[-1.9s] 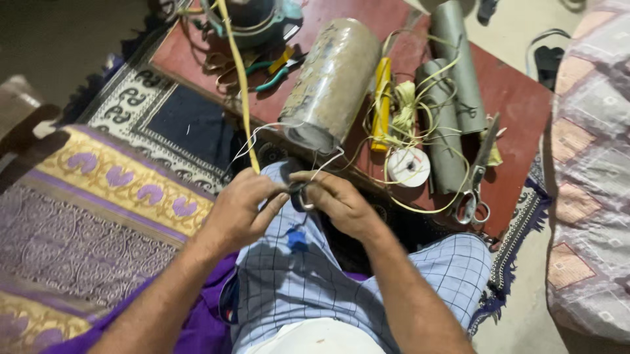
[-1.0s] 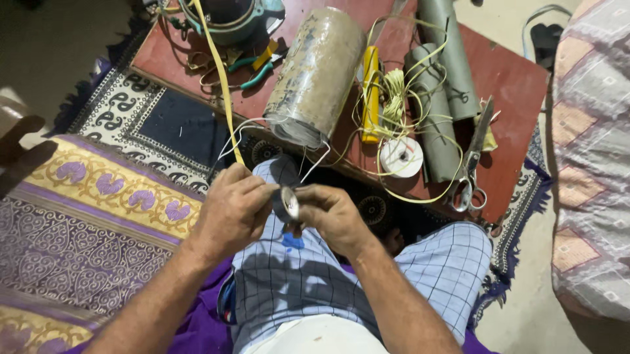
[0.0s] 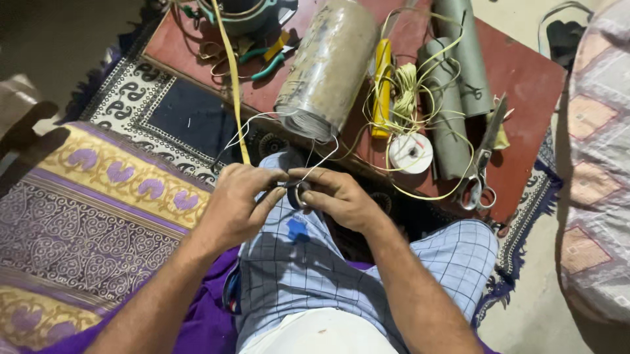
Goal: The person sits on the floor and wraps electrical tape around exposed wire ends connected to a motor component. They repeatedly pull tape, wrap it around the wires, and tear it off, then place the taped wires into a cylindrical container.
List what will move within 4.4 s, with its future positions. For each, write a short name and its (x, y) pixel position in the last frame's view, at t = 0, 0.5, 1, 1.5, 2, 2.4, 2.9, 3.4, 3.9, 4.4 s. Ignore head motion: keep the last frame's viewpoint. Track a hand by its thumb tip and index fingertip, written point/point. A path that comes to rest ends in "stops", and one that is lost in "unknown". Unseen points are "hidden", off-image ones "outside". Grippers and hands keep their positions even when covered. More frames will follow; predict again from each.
black electrical tape roll: (299, 195) (306, 190) (305, 191) (303, 193) (280, 165) (298, 189) (287, 186) (304, 193) (289, 163) (287, 190)
yellow cable with coloured wire ends: (236, 93) (225, 70) (227, 68) (224, 64) (224, 67) (226, 73) (225, 77) (227, 77) (226, 74) (225, 79)
white motor lead wire: (326, 157) (332, 144) (326, 138) (328, 146) (324, 140) (325, 147) (326, 153) (328, 152) (330, 151) (327, 145)
left hand: (284, 190)/(283, 173) (286, 180)/(283, 170) (287, 185)/(284, 174) (283, 183)/(280, 173) (281, 192)/(280, 182) (284, 187)/(280, 182) (279, 201)/(282, 188) (288, 190)/(284, 179) stops
right hand: (302, 193)/(289, 174) (313, 176)/(299, 183) (290, 151)/(295, 135) (304, 186)/(294, 177) (287, 180)/(296, 173) (299, 178)/(288, 173) (305, 197)/(298, 191) (306, 181)/(295, 179) (298, 173)/(298, 161) (291, 227)/(291, 191)

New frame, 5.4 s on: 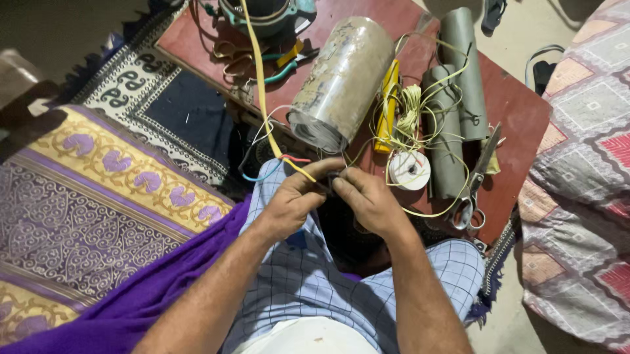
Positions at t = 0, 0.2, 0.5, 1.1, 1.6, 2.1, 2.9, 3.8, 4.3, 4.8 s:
black electrical tape roll: (326, 184) (317, 203) (312, 212) (310, 171) (300, 199) (301, 193) (288, 210) (295, 189) (285, 213) (294, 196)
yellow cable with coloured wire ends: (263, 103) (258, 98) (257, 87) (253, 73) (252, 77) (248, 75) (248, 94) (248, 95) (248, 100) (253, 104)
left hand: (324, 198)/(341, 160) (315, 197)/(331, 189) (317, 206)/(314, 218) (310, 196)/(318, 145) (304, 193)/(311, 183) (299, 166)/(308, 192) (296, 206)/(293, 214) (266, 165)/(297, 161) (284, 208)/(301, 195) (289, 182)/(304, 203)
right hand: (336, 183)/(339, 187) (333, 186)/(339, 177) (329, 202)/(320, 195) (320, 175)/(331, 187) (321, 190)/(319, 183) (313, 203)/(318, 190) (305, 205)/(301, 196) (299, 207)/(306, 198) (298, 205)/(301, 195) (298, 210)/(306, 203)

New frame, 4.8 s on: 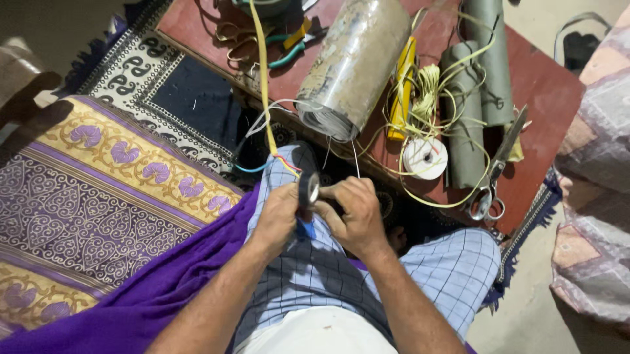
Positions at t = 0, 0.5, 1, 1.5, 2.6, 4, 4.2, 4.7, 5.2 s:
black electrical tape roll: (308, 189) (294, 204) (306, 177) (295, 205) hidden (287, 207) (272, 214) (308, 164) (291, 202)
yellow cable with coloured wire ends: (265, 93) (259, 94) (263, 95) (260, 99) (268, 95) (268, 96) (268, 100) (259, 68) (263, 71)
left hand: (304, 175)/(319, 195) (292, 200)/(306, 189) (283, 169)/(317, 166) (290, 210)/(305, 194) (308, 180)/(329, 167) (300, 223)/(302, 187) (301, 224)/(297, 205) (316, 186)/(305, 151) (287, 205)/(302, 184)
right hand: (313, 204)/(321, 197) (311, 204)/(310, 188) (309, 196)/(315, 199) (307, 204)/(305, 191) (311, 183)/(321, 198) (321, 194)/(326, 201) (318, 207)/(320, 200) (327, 199)/(327, 186) (327, 193)/(327, 182)

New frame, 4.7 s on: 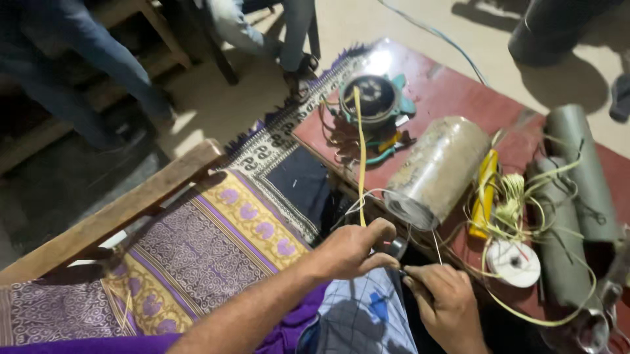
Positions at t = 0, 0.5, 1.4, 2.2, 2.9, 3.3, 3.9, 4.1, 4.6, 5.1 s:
black electrical tape roll: (392, 246) (371, 279) (387, 274) (371, 353) (405, 300) (397, 319) (400, 327) (399, 292) (409, 292) (401, 324)
yellow cable with coloured wire ends: (362, 167) (365, 169) (366, 166) (358, 173) (360, 171) (360, 184) (360, 184) (360, 184) (369, 184) (362, 184)
white motor lead wire: (437, 248) (442, 240) (446, 258) (427, 263) (423, 238) (427, 257) (427, 257) (428, 245) (423, 247) (433, 263)
left hand: (397, 267)/(391, 235) (367, 281)/(384, 264) (383, 262)/(390, 247) (370, 271)/(366, 265) (351, 245)/(353, 235) (384, 312)/(390, 296) (386, 296)/(386, 299) (383, 274)/(404, 247) (356, 222)/(359, 211) (382, 284)/(390, 255)
right hand: (406, 283)/(407, 270) (407, 275)/(409, 265) (394, 275)/(390, 255) (364, 342)/(351, 342) (408, 294)/(402, 287) (398, 310)/(397, 302) (396, 316)/(395, 308) (390, 280)/(395, 270) (402, 285)/(407, 275) (409, 323)/(405, 306)

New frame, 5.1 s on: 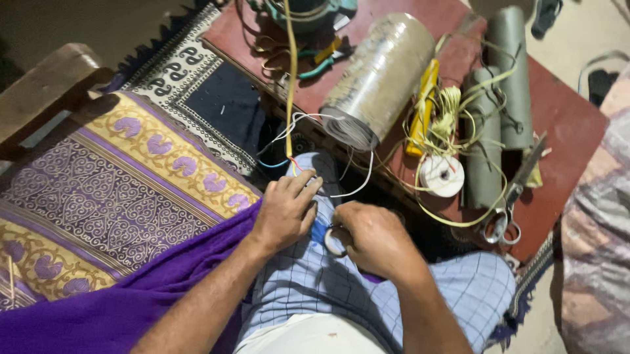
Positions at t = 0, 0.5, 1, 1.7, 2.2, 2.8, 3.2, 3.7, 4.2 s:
black electrical tape roll: (337, 241) (322, 152) (365, 182) (321, 178) (324, 179) (325, 180) (326, 182) (305, 157) (323, 180)
yellow cable with coloured wire ends: (291, 96) (285, 70) (274, 83) (283, 75) (285, 78) (281, 69) stops
white motor lead wire: (367, 180) (369, 150) (373, 142) (372, 143) (379, 149) (369, 169) (370, 156) (369, 163) (369, 155)
left hand: (318, 205)/(324, 175) (299, 173)/(301, 159) (293, 172)/(294, 164) (311, 173)/(316, 158) (309, 175)/(312, 166) (311, 178)/(304, 172) (309, 172)/(305, 167) (302, 179)/(305, 171) (304, 171)/(296, 176)
right hand: (344, 239)/(340, 224) (321, 158)/(315, 135) (366, 167)/(359, 167) (318, 169)/(315, 156) (335, 179)/(331, 160) (318, 145)/(326, 145) (331, 170)/(321, 169) (308, 169)/(326, 147) (328, 164)/(312, 169)

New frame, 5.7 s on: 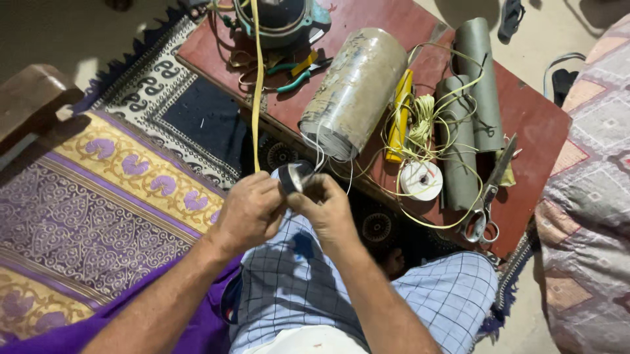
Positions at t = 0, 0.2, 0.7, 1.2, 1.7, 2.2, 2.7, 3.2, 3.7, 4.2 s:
black electrical tape roll: (291, 180) (295, 186) (305, 200) (307, 203) (310, 206) (308, 206) (305, 207) (267, 175) (266, 171) hidden
white motor lead wire: (350, 177) (352, 186) (350, 173) (350, 185) (351, 173) (351, 183) (352, 171) (348, 173) (346, 180) (350, 191)
left hand: (285, 205)/(285, 198) (293, 204)/(289, 198) (286, 198)/(286, 192) (289, 202)/(288, 195) (286, 202)/(286, 198) (288, 205)/(288, 199) (284, 202)/(285, 195) (265, 196)/(273, 195) (266, 192)/(276, 192) (280, 196)/(275, 200)
right hand: (290, 195)/(298, 183) (292, 174)/(291, 168) (311, 192)/(299, 197) (290, 163)/(282, 164) (304, 195)/(299, 198) (291, 169)/(295, 162) (302, 187)/(298, 193) (289, 176)/(292, 167) (282, 175)/(283, 163) (271, 165)/(278, 160)

